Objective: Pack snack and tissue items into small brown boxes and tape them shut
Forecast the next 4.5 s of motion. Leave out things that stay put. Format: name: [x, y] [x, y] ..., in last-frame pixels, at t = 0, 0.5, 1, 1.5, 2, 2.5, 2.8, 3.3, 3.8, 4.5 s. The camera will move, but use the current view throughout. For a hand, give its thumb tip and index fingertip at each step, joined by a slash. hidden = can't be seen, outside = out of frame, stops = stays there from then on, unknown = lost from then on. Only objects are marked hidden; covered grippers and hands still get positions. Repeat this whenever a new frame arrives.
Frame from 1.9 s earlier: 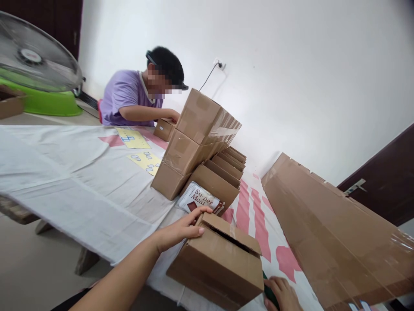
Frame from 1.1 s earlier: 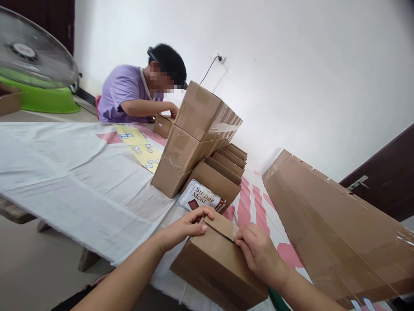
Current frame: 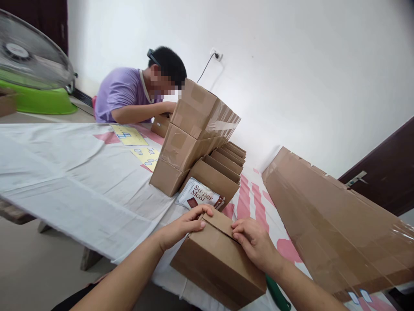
left hand: [206, 225]/[210, 217] [205, 226]/[210, 217] [207, 220]/[216, 203] [207, 222]/[215, 205] [203, 224]/[211, 202] [204, 226]/[208, 217] [206, 226]/[208, 216] [207, 224]/[210, 215] [208, 224]/[210, 215] [195, 207]/[192, 195]
right hand: [237, 233]/[234, 238] [254, 205]/[252, 210] [250, 240]/[242, 240] [239, 252]/[233, 248] [242, 253]/[236, 244] [243, 259]/[235, 262] [260, 245]/[254, 245] [249, 240]/[245, 249] [253, 232]/[248, 240] [240, 249]/[233, 246]

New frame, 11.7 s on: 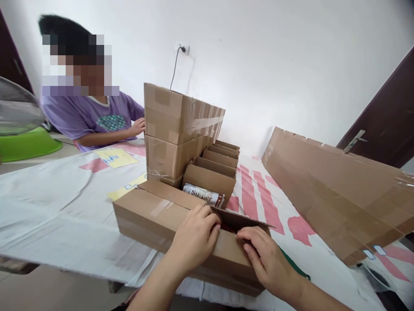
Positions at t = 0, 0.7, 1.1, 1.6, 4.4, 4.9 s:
small brown cardboard box: [232, 253] [235, 253] [229, 250] [227, 249] [240, 257] [240, 257]
small brown cardboard box: [158, 216] [158, 216] [158, 216] [158, 216] [149, 217] [122, 211]
left hand: [217, 224]/[220, 229] [224, 235]/[228, 236] [248, 261]/[248, 257] [246, 256]/[248, 268] [194, 217]/[197, 209] [122, 228]/[141, 209]
right hand: [247, 246]/[237, 240] [257, 238]/[250, 240] [249, 257]/[253, 258] [265, 287]/[251, 251] unknown

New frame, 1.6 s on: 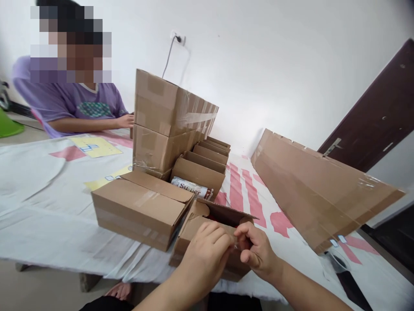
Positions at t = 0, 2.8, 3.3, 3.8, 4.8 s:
small brown cardboard box: [213, 238] [225, 244] [225, 244] [225, 244] [229, 248]
small brown cardboard box: [142, 208] [135, 207] [105, 200] [109, 200] [109, 200]
left hand: [230, 243]/[231, 254] [182, 208]/[186, 201] [105, 218]/[126, 200] [183, 230]/[190, 213] [206, 269]/[211, 263]

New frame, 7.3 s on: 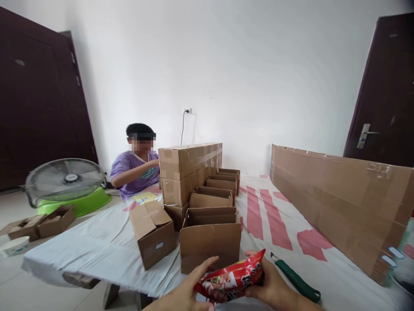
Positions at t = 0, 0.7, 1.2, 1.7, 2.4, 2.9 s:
small brown cardboard box: [210, 240] [199, 229] [209, 220] [214, 210] [215, 201] [215, 201]
red snack packet: [232, 278] [203, 263] [211, 254] [218, 239] [213, 232] [216, 226]
left hand: outside/[218, 261] [192, 264]/[182, 252] [201, 255]/[193, 242] unknown
right hand: [246, 296]/[244, 257] [214, 284]/[219, 256] [221, 274]/[228, 249] [226, 270]/[238, 243] [224, 277]/[226, 244] [224, 279]/[224, 249]

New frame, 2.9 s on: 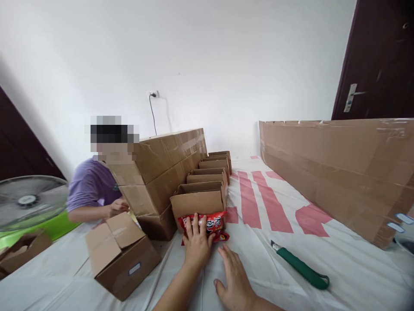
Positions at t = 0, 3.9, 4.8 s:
small brown cardboard box: [123, 255] [205, 270] [211, 283]
red snack packet: [206, 226] [200, 216] [200, 216]
green utility knife: [300, 265] [300, 265] [178, 256]
left hand: [210, 231]/[205, 217] [166, 262]/[178, 239] [179, 263]/[189, 237]

